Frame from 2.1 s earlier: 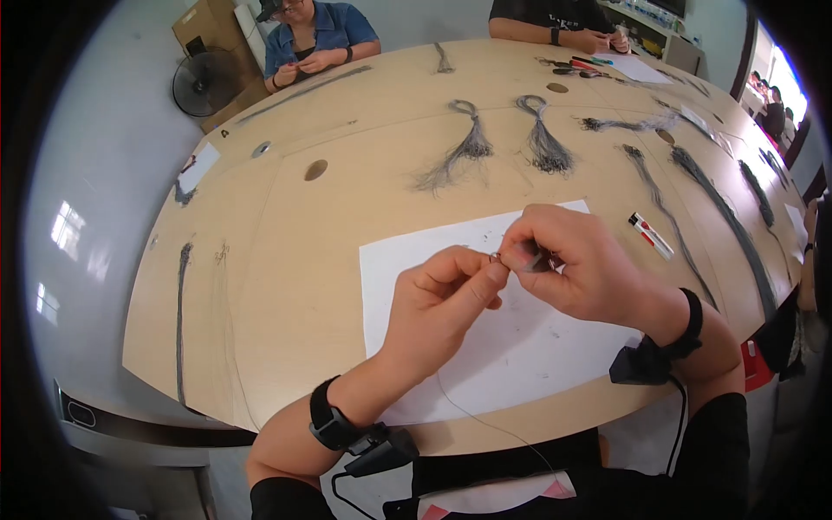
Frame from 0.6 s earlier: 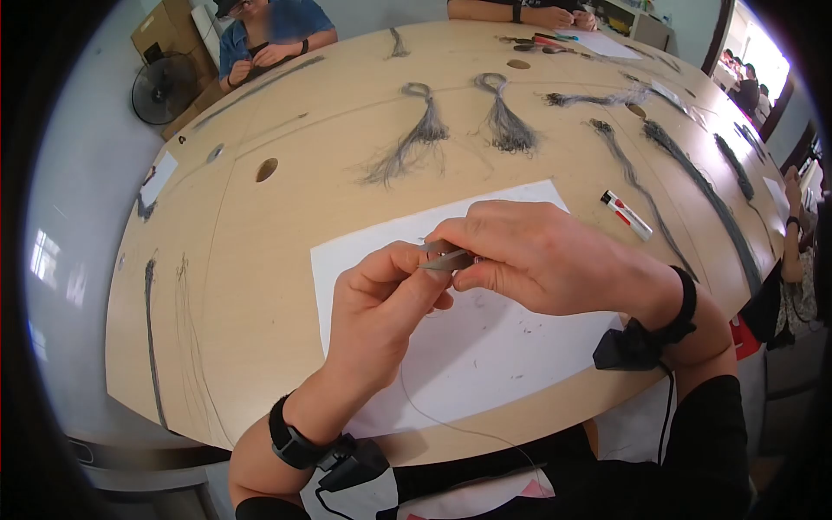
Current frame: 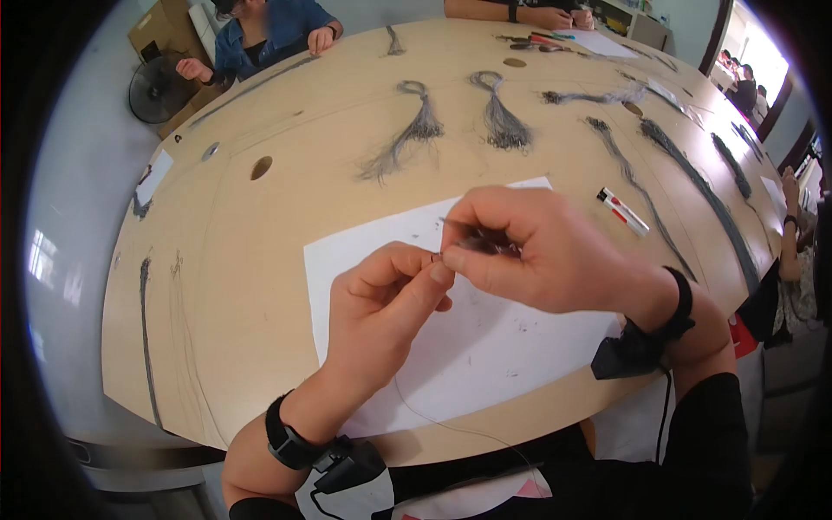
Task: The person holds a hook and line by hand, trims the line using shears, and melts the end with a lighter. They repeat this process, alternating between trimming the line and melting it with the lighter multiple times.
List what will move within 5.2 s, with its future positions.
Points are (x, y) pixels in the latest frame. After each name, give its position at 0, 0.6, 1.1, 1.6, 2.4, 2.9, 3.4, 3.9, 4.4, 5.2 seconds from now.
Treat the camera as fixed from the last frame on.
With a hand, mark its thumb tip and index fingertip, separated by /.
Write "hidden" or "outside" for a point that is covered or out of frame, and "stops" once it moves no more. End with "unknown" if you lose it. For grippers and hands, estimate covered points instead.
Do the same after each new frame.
small thread shears: (484, 240) (464, 253) (453, 266) (478, 224) (469, 245) (456, 259) (456, 260) (488, 238) (492, 249) (500, 217)
left hand: (442, 273)/(446, 273) (424, 266)/(432, 270) (435, 274)/(445, 267) (440, 270)/(445, 271) (428, 268)/(434, 265) (437, 275)/(447, 272) (438, 272)/(446, 272) (437, 266)/(445, 265) (448, 277)/(455, 268) (426, 267)/(436, 266)
right hand: (468, 264)/(465, 249) (470, 283)/(448, 240) (456, 288)/(441, 254) (467, 249)/(470, 227) (470, 278)/(438, 221) (462, 284)/(439, 248) (464, 286)/(460, 261) (464, 267)/(467, 247) (460, 267)/(474, 243) (483, 246)/(468, 206)

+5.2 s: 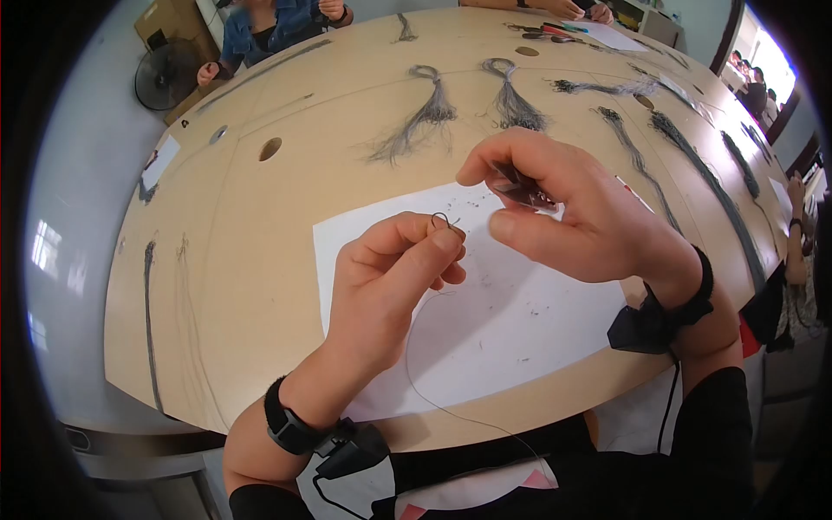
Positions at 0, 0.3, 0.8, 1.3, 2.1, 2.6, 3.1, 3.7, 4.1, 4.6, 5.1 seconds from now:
fishing hook with grey line: (442, 221) (438, 218) (448, 231) (451, 237) (459, 237) (444, 228) (451, 233) (447, 232) (446, 237) (453, 235) (454, 233)
small thread shears: (520, 190) (486, 207) (475, 232) (471, 235) (500, 215) (481, 228) (475, 232) (471, 236) (468, 236) (478, 233) (477, 231)
left hand: (443, 240)/(453, 240) (440, 235)/(449, 238) (446, 250)/(459, 247) (453, 254)/(465, 249) (459, 249)/(468, 247) (443, 243)/(453, 241) (446, 253)/(457, 242) (442, 256)/(459, 247) (444, 256)/(461, 247) (452, 250)/(462, 246) (457, 253)/(464, 247)
right hand: (503, 218)/(488, 179) (495, 234)/(456, 173) (493, 257)/(457, 215) (489, 258)/(457, 231) (487, 235)/(464, 200) (487, 258)/(473, 224) (485, 264)/(473, 224) (481, 267)/(467, 227) (479, 268)/(462, 227) (487, 267)/(477, 230) (492, 264)/(486, 225)

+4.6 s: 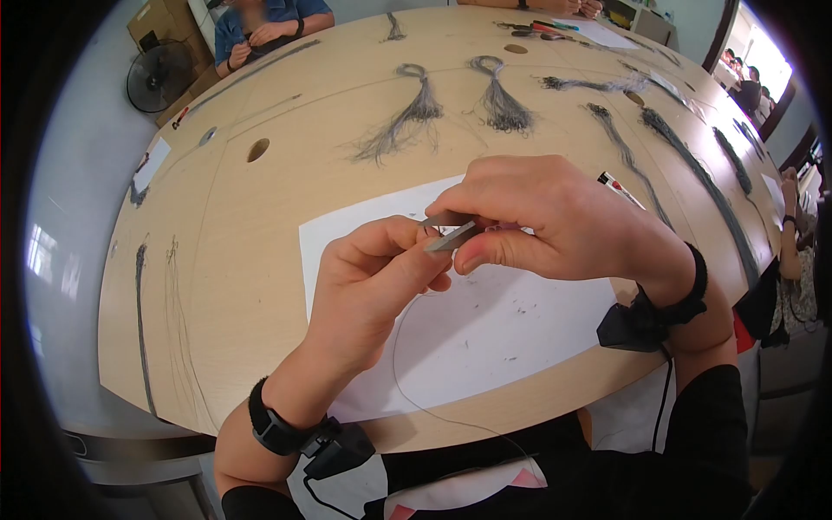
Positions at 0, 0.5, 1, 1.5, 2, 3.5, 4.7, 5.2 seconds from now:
small thread shears: (458, 230) (456, 227) (489, 225) (470, 235) (464, 240) (503, 214) (461, 237) (458, 239)
right hand: (467, 264)/(458, 227) (471, 261)/(466, 222) (492, 243)/(475, 231) (471, 271)/(458, 228) (473, 271)/(467, 236) (488, 228)/(489, 220) (472, 267)/(458, 231) (470, 270)/(455, 235)

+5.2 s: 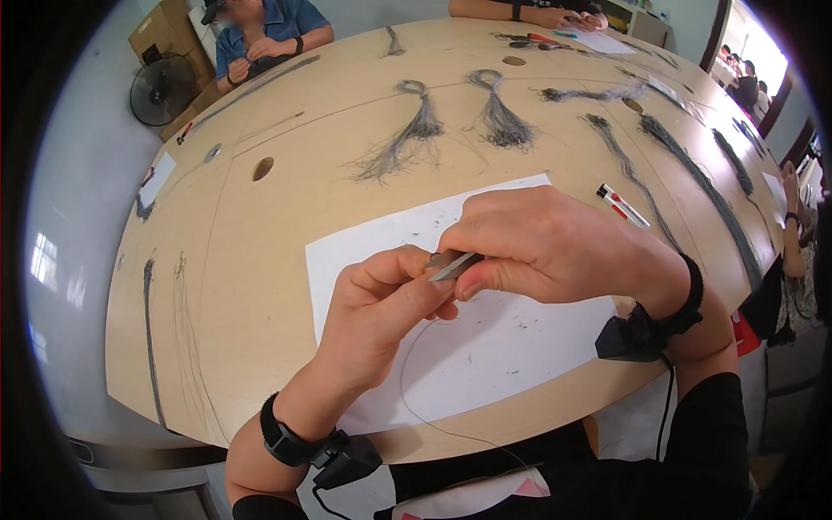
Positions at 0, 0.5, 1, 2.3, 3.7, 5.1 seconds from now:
small thread shears: (458, 264) (459, 264) (485, 243) (461, 272) (457, 260) (470, 265)
right hand: (469, 293)/(455, 260) (469, 292)/(455, 259) (474, 275)/(462, 247) (477, 299)/(463, 262) (469, 289)/(467, 254) (477, 298)/(468, 259)

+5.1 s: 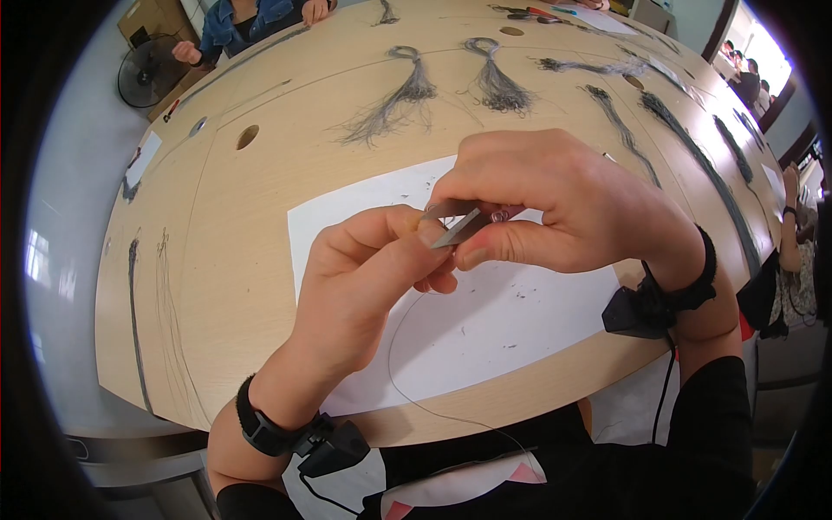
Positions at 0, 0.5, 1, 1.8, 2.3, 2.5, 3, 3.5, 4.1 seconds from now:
fishing hook with grey line: (430, 222) (428, 207) (418, 204) (432, 212) (428, 205) (436, 215) (427, 209) (427, 205) (438, 219)
small thread shears: (467, 220) (481, 176) (494, 184) (459, 219) (465, 205) (462, 212) (482, 195) (482, 202) (461, 227)
left hand: (432, 232)/(445, 246) (426, 231)/(437, 234) (415, 224)/(429, 230) (428, 235)/(443, 233) (425, 228)/(438, 234) (433, 233)/(443, 234) (431, 231)/(441, 232) (416, 225)/(435, 234) (436, 241)/(451, 237)
right hand: (475, 258)/(464, 214) (475, 217)/(471, 174) (484, 228)/(475, 183) (469, 252)/(462, 211) (470, 248)/(460, 192) (471, 253)/(457, 200) (473, 234)/(466, 203) (480, 245)/(463, 195) (472, 269)/(458, 215)

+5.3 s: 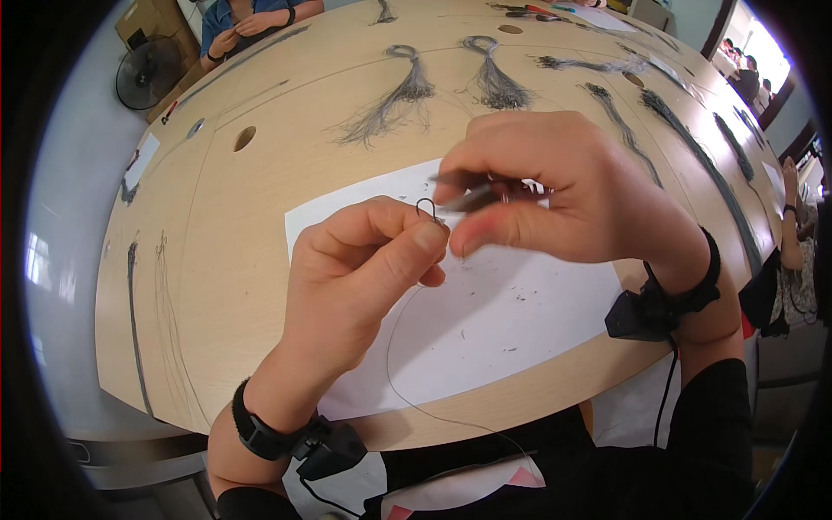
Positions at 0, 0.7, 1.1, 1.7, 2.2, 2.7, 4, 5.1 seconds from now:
fishing hook with grey line: (428, 208) (425, 211) (440, 229) (435, 221) (434, 220) (422, 205) (434, 227) (434, 215)
small thread shears: (481, 192) (469, 214) (461, 228) (457, 228) (457, 221) (498, 178) (456, 225) (496, 201)
right hand: (469, 243)/(470, 197) (473, 256)/(448, 206) (470, 269)/(447, 216) (468, 269)/(449, 217) (462, 266)/(448, 213) (469, 222)/(467, 189) (471, 258)/(443, 218) (473, 225)/(473, 206)

